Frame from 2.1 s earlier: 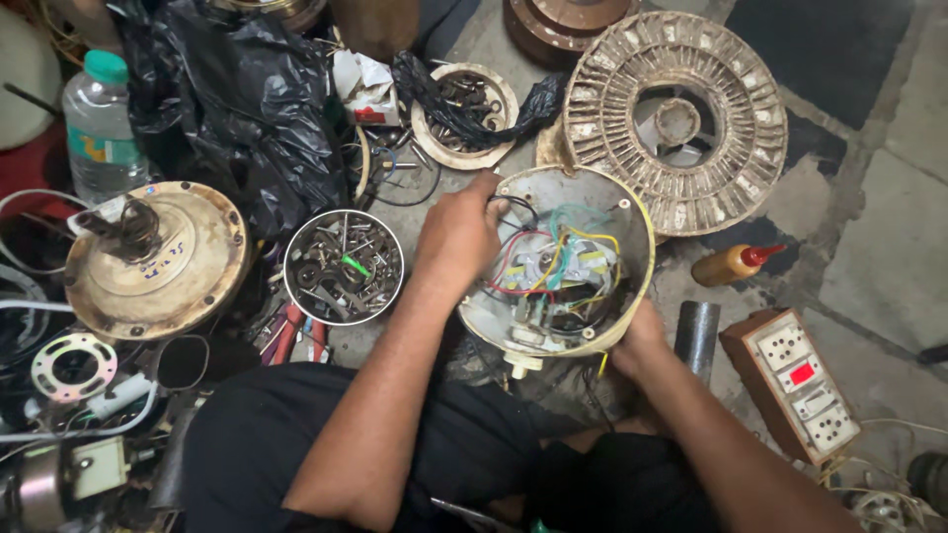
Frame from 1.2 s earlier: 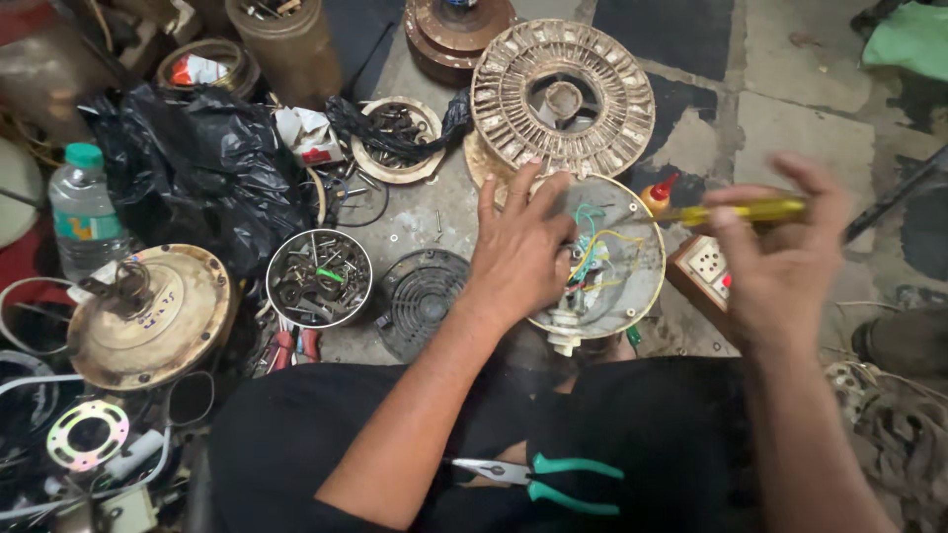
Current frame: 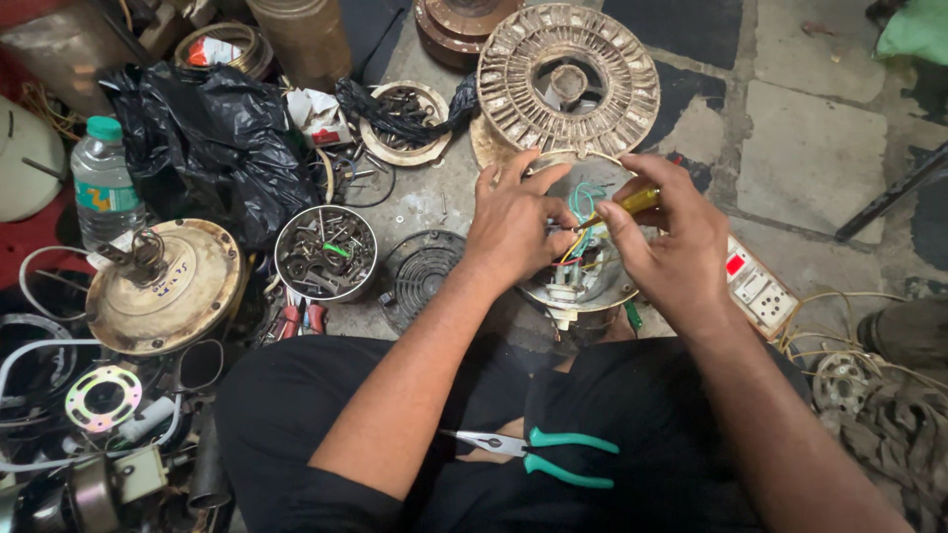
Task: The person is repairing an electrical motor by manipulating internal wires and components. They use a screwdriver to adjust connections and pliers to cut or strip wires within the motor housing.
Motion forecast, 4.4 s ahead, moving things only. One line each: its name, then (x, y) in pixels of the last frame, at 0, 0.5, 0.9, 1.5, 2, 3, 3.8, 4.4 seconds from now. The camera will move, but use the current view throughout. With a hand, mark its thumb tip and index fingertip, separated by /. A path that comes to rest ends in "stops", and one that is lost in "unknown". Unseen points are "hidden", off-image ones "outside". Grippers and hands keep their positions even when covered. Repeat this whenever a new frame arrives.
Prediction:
yellow-handled screwdriver: (619, 209) (618, 212) (612, 211) (610, 208) (609, 203) (622, 206) (471, 264) hidden
teal-handled long-nose pliers: (526, 449) (526, 449) (526, 449) (526, 449) (526, 449) (526, 449) (528, 446) (677, 256)
left hand: (571, 245)/(568, 231) (572, 246)/(568, 230) (572, 245)/(569, 230) (572, 245)/(567, 229) (573, 245)/(565, 230) (564, 238)/(577, 227) (460, 289)/(449, 272) (493, 201)/(483, 167)
right hand: (604, 207)/(626, 160) (607, 212)/(624, 163) (610, 218)/(609, 166) (608, 217)/(613, 198) (600, 211)/(609, 163) (595, 201)/(632, 164) (541, 478)/(540, 445) (716, 295)/(700, 267)

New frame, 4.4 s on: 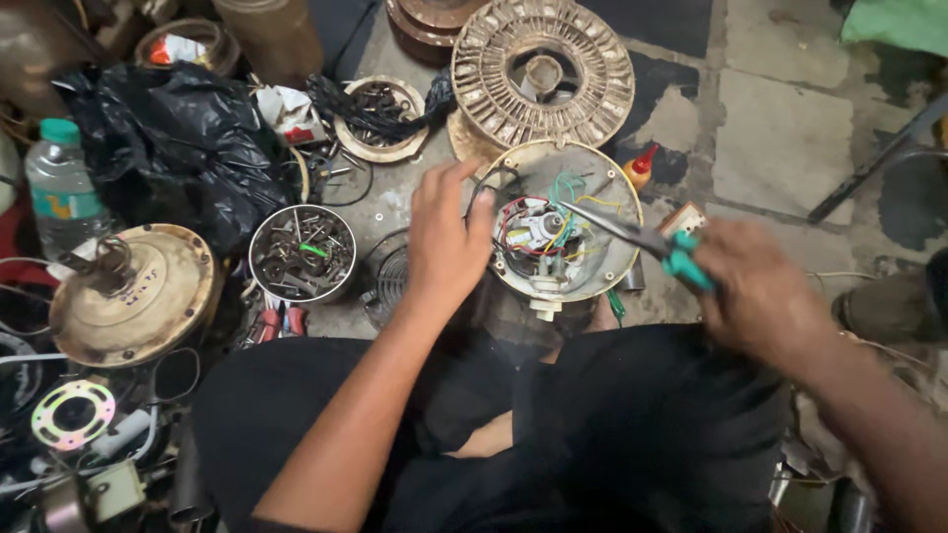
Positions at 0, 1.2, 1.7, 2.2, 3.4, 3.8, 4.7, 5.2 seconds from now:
round cream motor housing with coloured wires: (560, 221) (559, 224) (565, 233) (565, 232) (567, 232) (573, 232) (494, 226) (497, 228)
teal-handled long-nose pliers: (664, 249) (648, 248) (640, 284) (657, 227) (655, 236) (662, 240) (518, 451) (518, 451)
left hand: (480, 200)/(469, 166) (485, 211)/(489, 149) (492, 225)/(482, 155) (489, 224)/(484, 156) (491, 219)/(508, 182) (499, 224)/(488, 164) (424, 222)/(422, 229) (421, 218)/(422, 226)
right hand: (704, 285)/(687, 258) (678, 275)/(669, 255) (662, 332)/(661, 295) (701, 249)/(687, 226) (674, 255)/(679, 202) (674, 264)/(687, 203) (560, 213)/(542, 238) (545, 231)/(530, 238)

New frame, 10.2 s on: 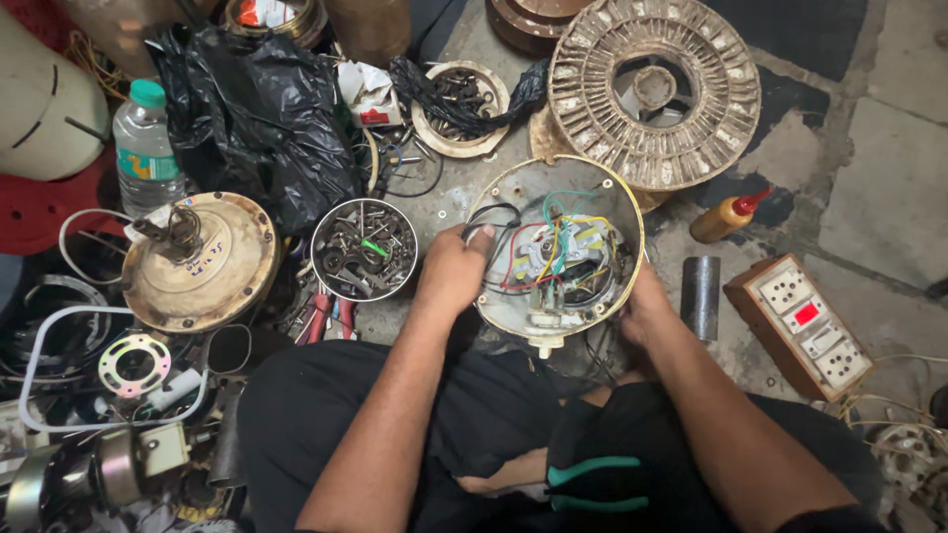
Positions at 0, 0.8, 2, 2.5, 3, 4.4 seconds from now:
round cream motor housing with coloured wires: (557, 246) (553, 247) (566, 245) (621, 249) (638, 256) (646, 262)
teal-handled long-nose pliers: (547, 490) (547, 490) (547, 490) (547, 490) (553, 490) (724, 311)
left hand: (486, 229)/(484, 234) (487, 228)/(484, 235) (492, 231)/(489, 236) (537, 262)/(534, 207) (565, 256)/(551, 214) (578, 232)/(554, 168)
right hand: (624, 238)/(593, 242) (625, 239)/(596, 243) (615, 258)/(596, 259) (629, 413)/(643, 392) (594, 532)/(592, 500) (773, 375)/(758, 333)

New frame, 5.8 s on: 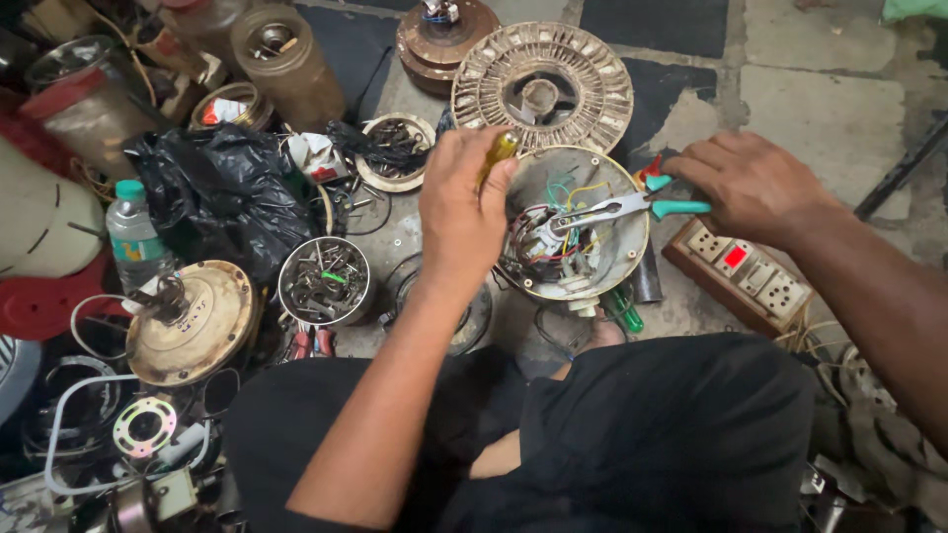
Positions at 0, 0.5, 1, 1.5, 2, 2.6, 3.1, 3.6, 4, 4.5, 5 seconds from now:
yellow-handled screwdriver: (498, 157) (551, 171) (566, 174) (566, 176) (572, 178) (566, 180) (563, 181) (568, 178) (570, 177) (529, 168) (487, 186)
teal-handled long-nose pliers: (646, 198) (649, 203) (649, 203) (645, 202) (644, 201) (644, 202) (644, 204) (643, 205) (644, 206) (640, 258) (648, 202)
left hand: (508, 168)/(498, 135) (566, 182)/(553, 151) (580, 187)/(565, 154) (584, 191)/(565, 156) (594, 191)/(570, 163) (596, 184)/(558, 174) (596, 181)/(550, 179) (589, 187)/(573, 168) (572, 191)/(586, 150) (540, 181)/(542, 140) (509, 204)/(484, 175)
right hand: (697, 208)/(668, 173) (693, 208)/(667, 173) (693, 210)/(667, 173) (690, 215)/(663, 171) (690, 217)/(661, 170) (692, 219)/(662, 170) (689, 219)/(662, 172) (692, 222)/(661, 173) (692, 223)/(663, 175) (674, 290)/(676, 252) (688, 211)/(663, 165)

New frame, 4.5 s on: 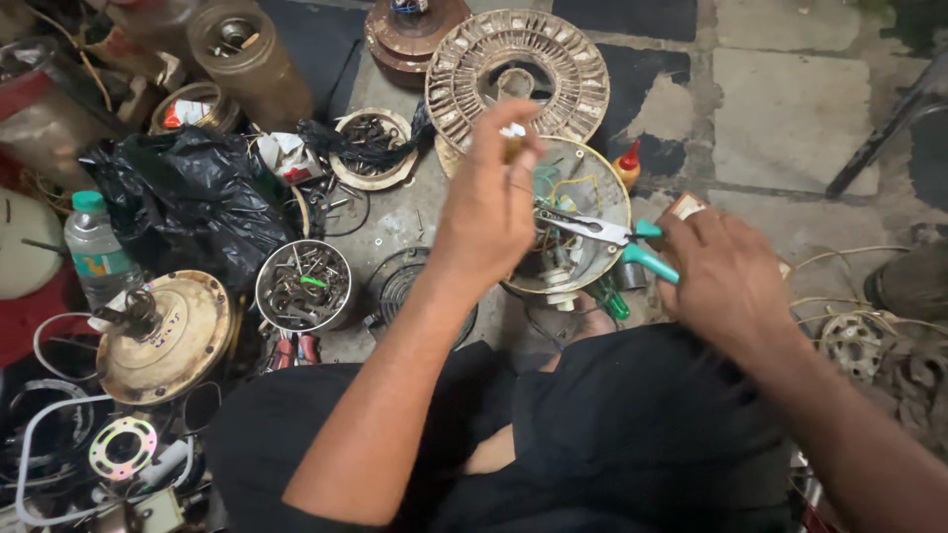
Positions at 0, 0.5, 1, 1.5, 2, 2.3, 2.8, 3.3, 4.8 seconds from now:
round cream motor housing with coloured wires: (554, 215) (556, 216) (558, 214) (559, 217) (563, 210) (497, 213) (481, 233) (485, 240) (490, 241)
yellow-handled screwdriver: (511, 148) (469, 169) (471, 172) (467, 182) (473, 185) (402, 198) (390, 206) stops
teal-handled long-nose pliers: (627, 237) (634, 180) (626, 164) (637, 178) (646, 186) (625, 373) (511, 448) stops
left hand: (524, 161)/(524, 117) (492, 187)/(465, 158) (484, 196)/(474, 157) (483, 197)/(471, 155) (481, 201)/(475, 161) (427, 205)/(414, 179) stops
right hand: (662, 268)/(663, 230) (674, 187)/(647, 141) (677, 139)/(638, 109) (684, 168)/(654, 134) (703, 180)/(670, 143) (657, 388)/(641, 334) (590, 206)/(583, 216) (542, 223)/(523, 231) (550, 224)/(529, 228)

